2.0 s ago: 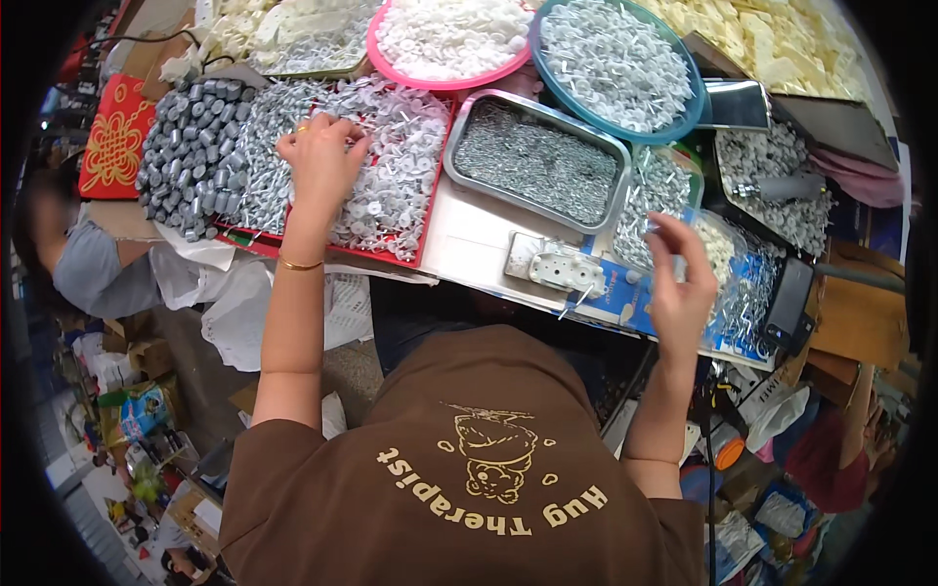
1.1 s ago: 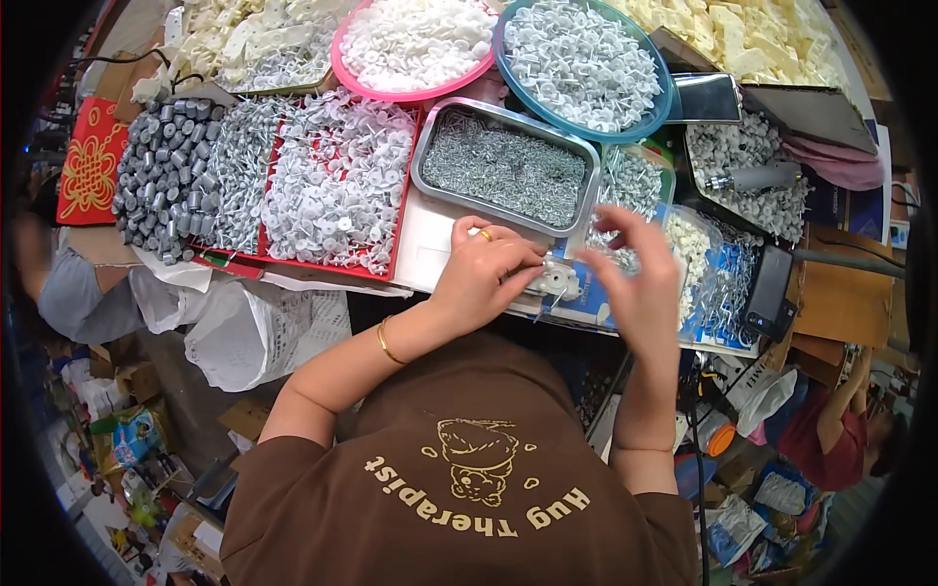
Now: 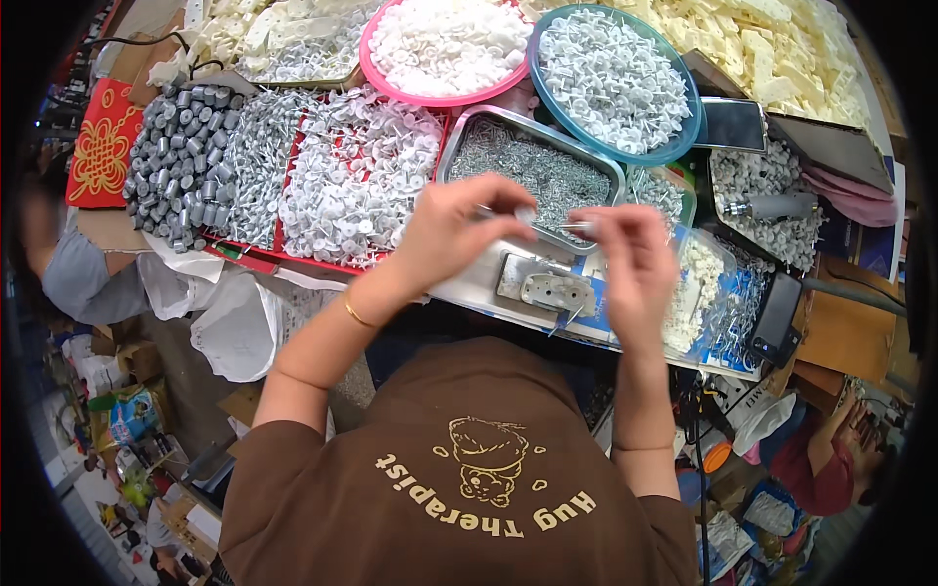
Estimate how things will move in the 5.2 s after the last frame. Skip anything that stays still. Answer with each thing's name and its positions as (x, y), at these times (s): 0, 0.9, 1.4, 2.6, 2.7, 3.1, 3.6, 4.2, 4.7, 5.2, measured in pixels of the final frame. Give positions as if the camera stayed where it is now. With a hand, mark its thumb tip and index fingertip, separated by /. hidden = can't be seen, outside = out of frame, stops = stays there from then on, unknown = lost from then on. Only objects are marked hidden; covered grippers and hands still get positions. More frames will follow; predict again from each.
small white pinion: hidden hidden hidden hidden hidden (535, 230) (546, 280) hidden hidden hidden
left hand: (527, 231)/(524, 203) (544, 292)/(540, 283) (547, 290)/(539, 281) (332, 56)/(322, 57) (338, 51)/(330, 51) (526, 237)/(527, 220) (528, 313)/(534, 305) (535, 292)/(534, 284) (266, 160)/(250, 167) (259, 146)/(246, 149)
right hand: (600, 220)/(599, 217) (541, 189)/(557, 186) (561, 174)/(570, 171) (578, 183)/(581, 174) (593, 203)/(594, 193) (557, 238)/(545, 227) (565, 287)/(563, 264) (559, 294)/(558, 280) (634, 227)/(638, 212) (729, 174)/(731, 167)

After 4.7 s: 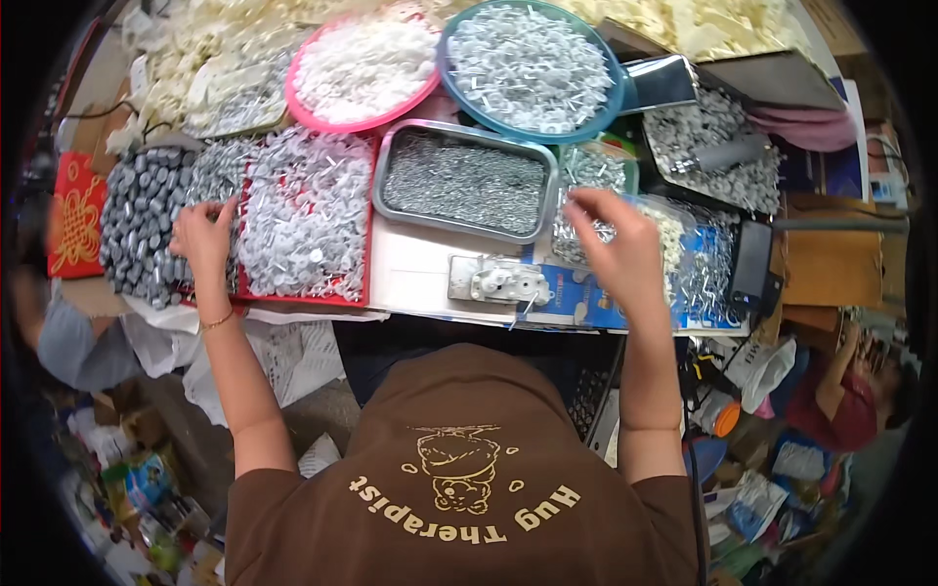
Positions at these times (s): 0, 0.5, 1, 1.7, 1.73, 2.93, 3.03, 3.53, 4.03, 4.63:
cream perforated gearbox cover: hidden hidden hidden hidden hidden hidden hidden hidden (630, 8) (623, 240)
small whitish gear piece: hidden hidden (693, 168) (528, 298) (525, 298) hidden hidden hidden hidden hidden
thin metal axle: hidden hidden hidden (256, 208) (279, 203) hidden hidden hidden hidden hidden
left hand: (227, 205)/(214, 214) (220, 194)/(208, 198) (227, 178)/(212, 171) (269, 202)/(260, 196) (289, 204)/(283, 193) (491, 306)/(496, 298) (485, 303)/(487, 285) (283, 204)/(267, 190) (218, 216)/(202, 210) (538, 309)/(542, 271)
right hand: (578, 208)/(580, 192) (677, 138)/(678, 131) (708, 180)/(700, 158) (540, 299)/(545, 295) (534, 301)/(539, 298) (550, 143)/(557, 129) (555, 58)/(570, 42) (624, 10)/(638, 4) (652, 23)/(650, 5) (606, 245)/(583, 241)

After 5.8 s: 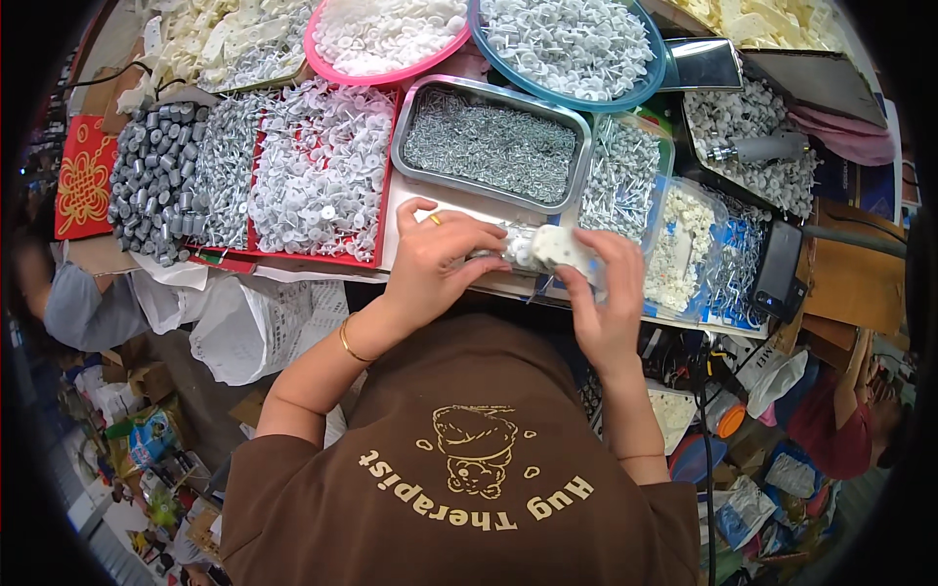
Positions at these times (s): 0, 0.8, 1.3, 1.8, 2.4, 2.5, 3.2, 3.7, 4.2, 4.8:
cream perforated gearbox cover: (563, 251) (537, 254) (537, 251) (531, 253) (529, 253) (528, 253) (536, 258) (537, 262) stops
left hand: (502, 267)/(496, 245) (518, 283)/(519, 240) (513, 277)/(516, 234) (522, 283)/(528, 236) (522, 284)/(539, 233) (514, 286)/(532, 230) (490, 269)/(518, 232) (518, 274)/(508, 243) (515, 273)/(503, 238) (495, 270)/(515, 234)
right hand: (571, 270)/(587, 240) (554, 288)/(564, 240) (556, 281)/(559, 237) (559, 281)/(559, 238) (560, 277)/(560, 235) (559, 278)/(559, 236) (551, 281)/(561, 237) (521, 313)/(546, 291) (580, 254)/(578, 248) (693, 230)/(700, 226)

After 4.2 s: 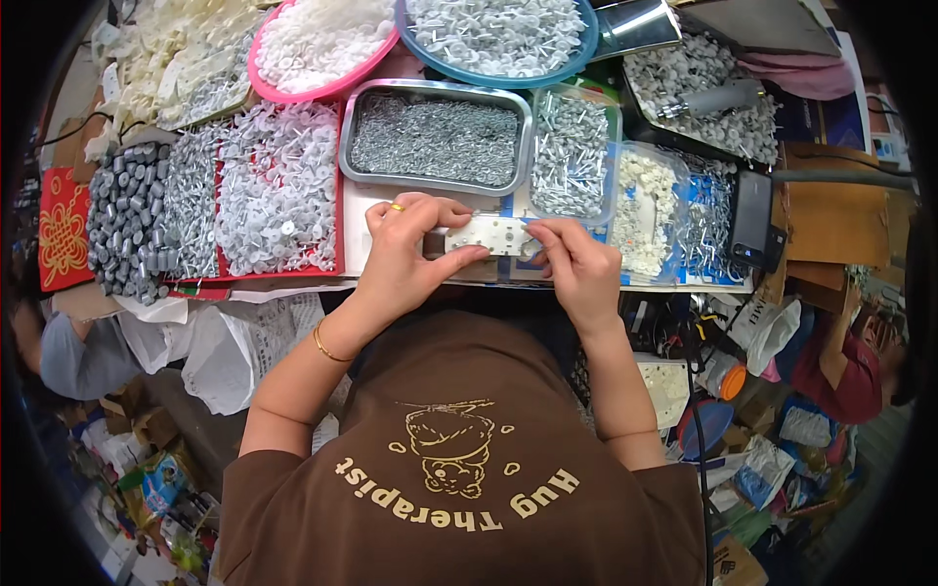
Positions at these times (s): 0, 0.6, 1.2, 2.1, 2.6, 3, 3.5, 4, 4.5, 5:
gray electric screwdriver: (721, 98) (721, 98) (721, 98) (721, 98) (721, 98) (721, 98) (721, 98) (721, 98) (719, 97) (773, 115)
cream perforated gearbox cover: (491, 234) (488, 237) (468, 234) stops
left hand: (475, 259)/(458, 227) (456, 260)/(467, 220) (429, 160)/(421, 156) (413, 143)/(410, 148) (451, 240)/(451, 236) (461, 261)/(453, 258) (426, 181)/(421, 182) (481, 239)/(478, 230) (477, 261)/(488, 264) (429, 155)/(417, 155)
right hand: (537, 231)/(534, 225) (655, 192)/(662, 187) (534, 262)/(535, 252) (490, 161)/(500, 154) (509, 226)/(509, 216) (489, 163)/(498, 157) (503, 196)/(510, 187) (532, 211)/(537, 210) (690, 84)/(743, 86) (785, 90)/(748, 70)

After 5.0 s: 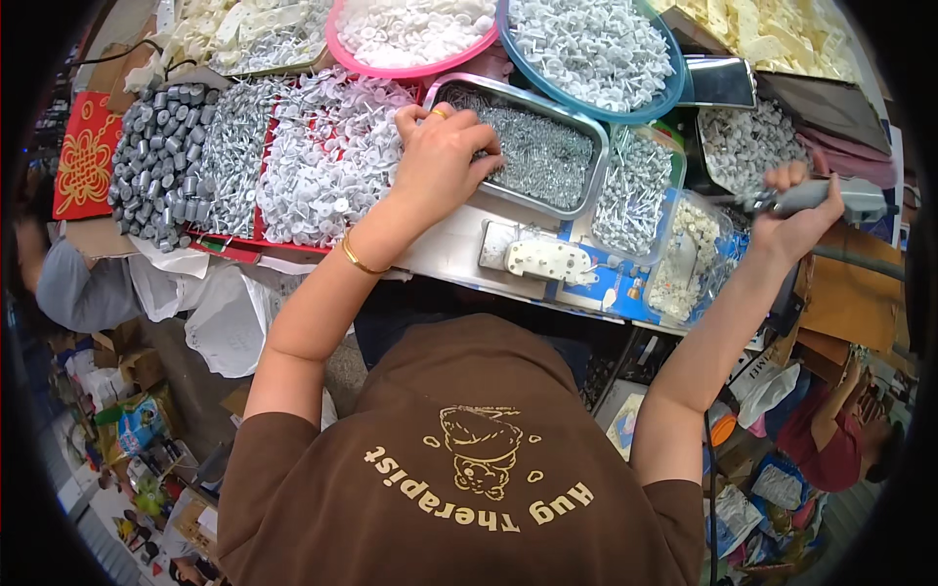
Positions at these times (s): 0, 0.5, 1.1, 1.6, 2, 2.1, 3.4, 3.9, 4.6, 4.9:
gray electric screwdriver: (821, 198) (678, 226) (741, 223) (768, 289) (772, 313) (763, 313) (733, 328) (728, 298) (722, 295) (696, 228)
cream perforated gearbox cover: (550, 259) (550, 259) (550, 259) (579, 263) (586, 265) (586, 265) (577, 269) (577, 267) (547, 258) (548, 256)
left hand: (499, 161)/(487, 158) (499, 166)/(495, 165) (503, 251)/(506, 237) (565, 285)/(569, 271) (578, 293)/(571, 279) (577, 292)/(568, 278) (568, 279)/(581, 250) (573, 285)/(578, 252) (522, 275)/(515, 238) (525, 277)/(515, 241)
right hand: (836, 177)/(808, 151) (619, 208)/(589, 165) (763, 193)/(709, 169) (815, 281)/(762, 224) (794, 308)/(737, 249) (780, 306)/(719, 247) (691, 299)/(667, 268) (708, 280)/(667, 254) (656, 264)/(636, 235) (642, 201)/(617, 199)

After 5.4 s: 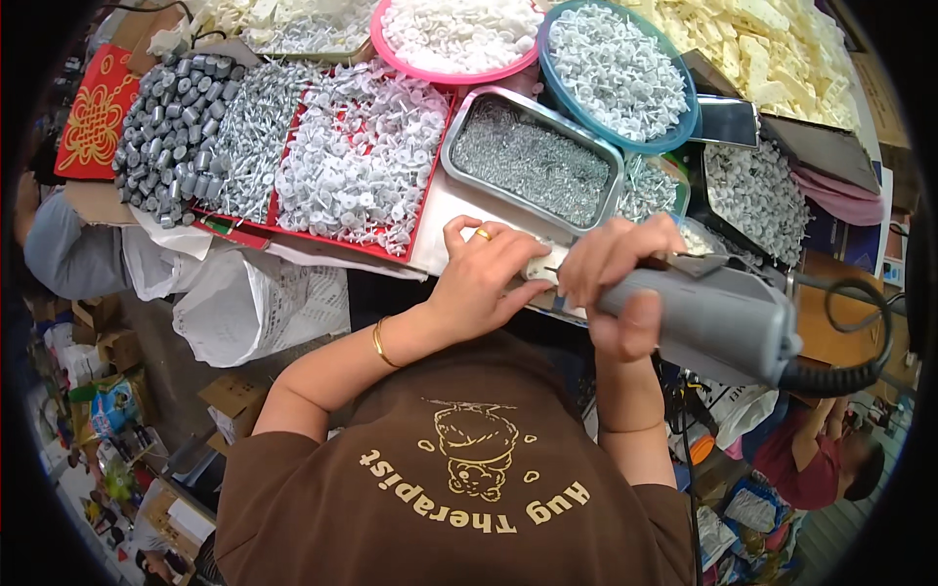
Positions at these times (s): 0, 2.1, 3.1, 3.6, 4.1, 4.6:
gray electric screwdriver: (689, 312) (777, 212) stops
left hand: (536, 286)/(542, 252) (305, 14)/outside (539, 262)/(542, 258) (545, 263)/(549, 260) (546, 265)/(549, 264) (553, 267)/(552, 265)
right hand: (628, 295)/(611, 263) (726, 276)/(733, 277) (650, 265)/(634, 272) (628, 269)/(620, 278) (585, 291)/(592, 296) (643, 229)/(652, 233)

